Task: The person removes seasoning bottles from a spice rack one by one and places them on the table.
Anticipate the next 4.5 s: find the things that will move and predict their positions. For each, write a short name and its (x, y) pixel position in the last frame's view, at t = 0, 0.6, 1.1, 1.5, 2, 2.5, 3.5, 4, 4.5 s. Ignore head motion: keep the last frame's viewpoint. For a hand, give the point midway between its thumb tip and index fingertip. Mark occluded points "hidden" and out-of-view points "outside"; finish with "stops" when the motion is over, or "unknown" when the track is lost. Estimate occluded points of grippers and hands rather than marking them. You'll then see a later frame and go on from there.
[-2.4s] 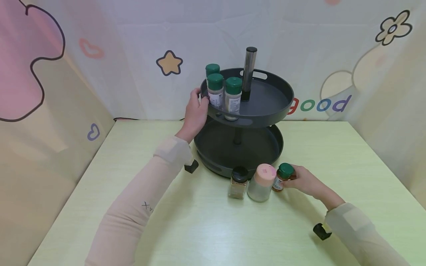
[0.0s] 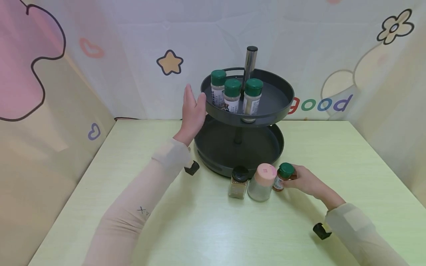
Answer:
green-capped pale seasoning bottle: (252, 100) (252, 100) (253, 100) (258, 100) (264, 98) stops
green-capped bottle with bold-lettered label: (232, 99) (232, 99) (233, 100) (238, 101) (246, 102) (249, 102) stops
green-capped bottle with white label: (218, 89) (218, 89) (219, 90) (222, 92) (226, 94) stops
left hand: (199, 92) (203, 88) (205, 90) (207, 92) (209, 94) (211, 97) stops
right hand: (276, 176) (277, 176) (277, 176) (277, 177) (277, 176) (277, 176) (278, 167) (281, 153) (283, 140)

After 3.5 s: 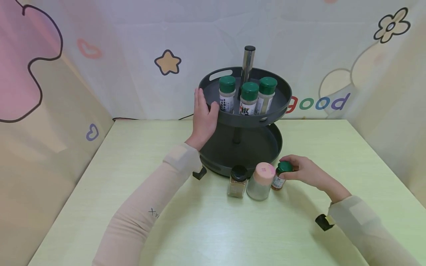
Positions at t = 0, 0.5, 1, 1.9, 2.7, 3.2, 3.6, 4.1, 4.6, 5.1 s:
right hand: (276, 166) (280, 152) (282, 139) (286, 119) (279, 107) (274, 101) (269, 100) (263, 102) (259, 103) (259, 104)

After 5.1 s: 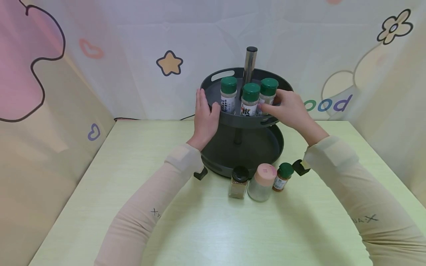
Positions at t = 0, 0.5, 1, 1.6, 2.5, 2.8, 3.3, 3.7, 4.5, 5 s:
green-capped pale seasoning bottle: (267, 98) (267, 96) (269, 93) (273, 90) (282, 84) (285, 83) (293, 84) (301, 85) (310, 94) (314, 103)
right hand: (260, 105) (261, 104) (262, 99) (266, 94) (274, 88) (277, 88) (284, 89) (290, 90) (299, 100) (303, 108)

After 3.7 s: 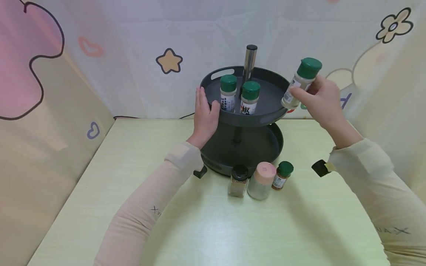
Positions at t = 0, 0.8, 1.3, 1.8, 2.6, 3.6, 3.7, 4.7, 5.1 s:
green-capped pale seasoning bottle: (301, 83) (309, 93) (313, 102) (317, 110) (315, 124) (312, 139) (312, 139) (308, 151) (308, 154)
right hand: (290, 89) (298, 99) (303, 106) (306, 114) (304, 125) (302, 139) (302, 139) (299, 150) (298, 154)

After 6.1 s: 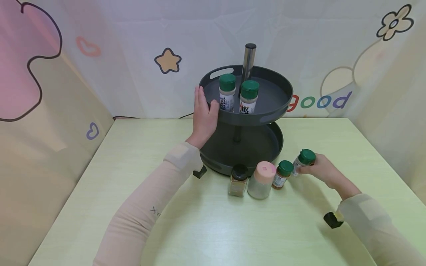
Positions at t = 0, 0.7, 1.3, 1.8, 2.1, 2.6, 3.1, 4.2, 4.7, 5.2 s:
green-capped pale seasoning bottle: (302, 163) (299, 168) stops
right hand: (293, 164) (289, 169) (289, 169) (289, 169) (289, 168) (290, 167) (292, 164) (296, 144) (292, 139) (288, 133)

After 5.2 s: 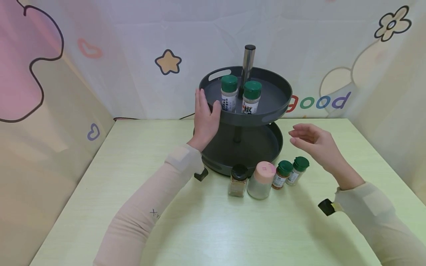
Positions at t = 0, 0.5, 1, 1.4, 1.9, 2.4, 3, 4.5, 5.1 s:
right hand: (288, 133) (287, 125) (283, 119) (280, 113) (275, 105) (264, 102) (255, 101) stops

